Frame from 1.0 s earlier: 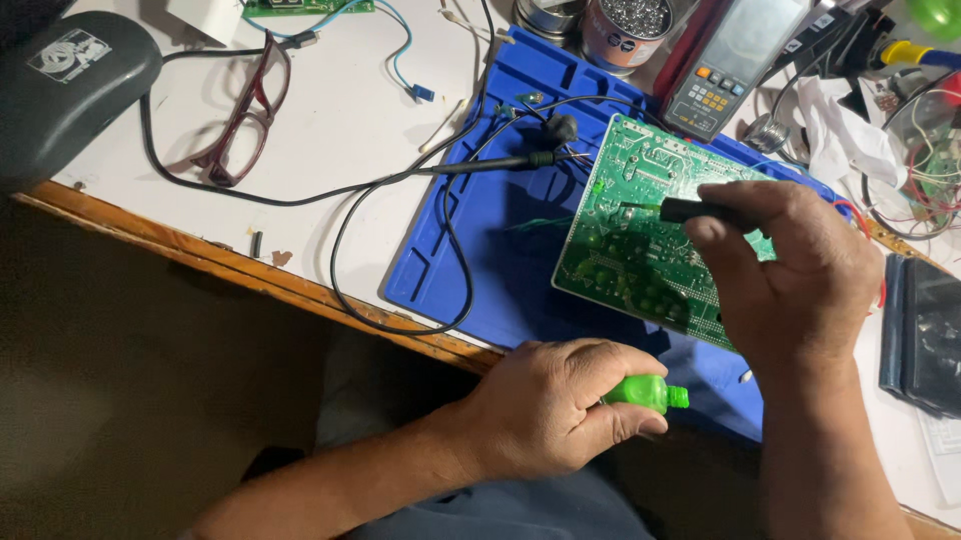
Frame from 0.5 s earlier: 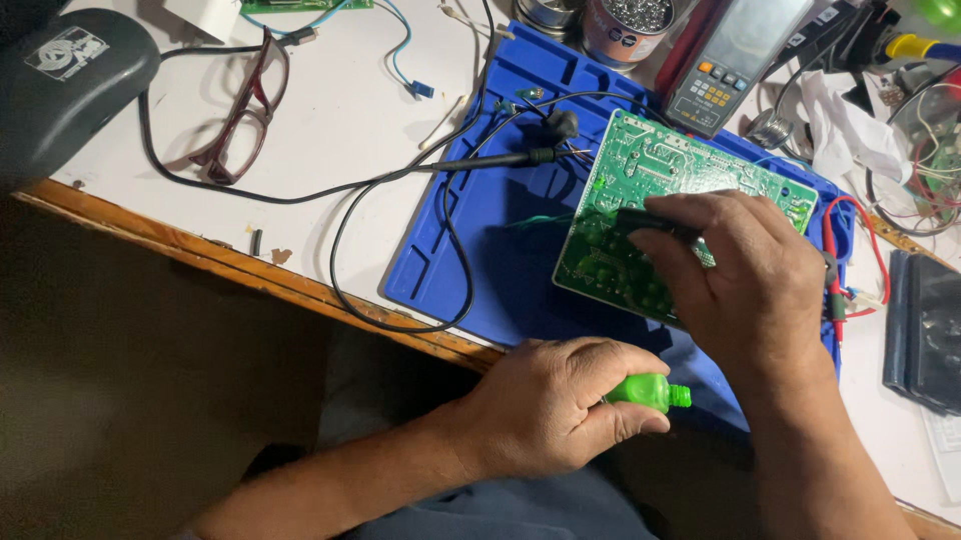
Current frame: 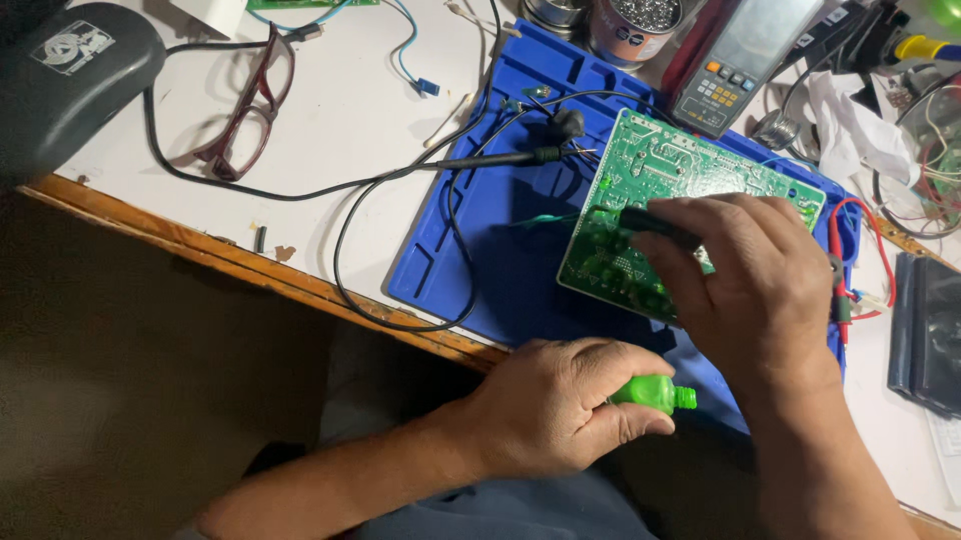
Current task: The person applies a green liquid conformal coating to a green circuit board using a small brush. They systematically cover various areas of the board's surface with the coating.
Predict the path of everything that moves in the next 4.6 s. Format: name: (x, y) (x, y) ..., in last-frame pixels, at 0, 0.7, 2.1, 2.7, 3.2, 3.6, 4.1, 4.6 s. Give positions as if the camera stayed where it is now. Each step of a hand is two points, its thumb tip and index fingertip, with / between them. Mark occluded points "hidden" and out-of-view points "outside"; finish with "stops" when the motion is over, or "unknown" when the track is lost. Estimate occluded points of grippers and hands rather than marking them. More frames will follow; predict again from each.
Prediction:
small brush with black cap handle: (652, 222) (661, 224) (674, 211) (669, 215) (669, 190) (665, 189) (703, 217) (700, 220)
right hand: (641, 229)/(661, 211) (644, 226)/(661, 213) (655, 212)/(676, 200) (655, 217)/(676, 201) (657, 194)/(673, 176) (657, 196)/(669, 178) (701, 211)/(717, 203) (690, 214)/(706, 209)

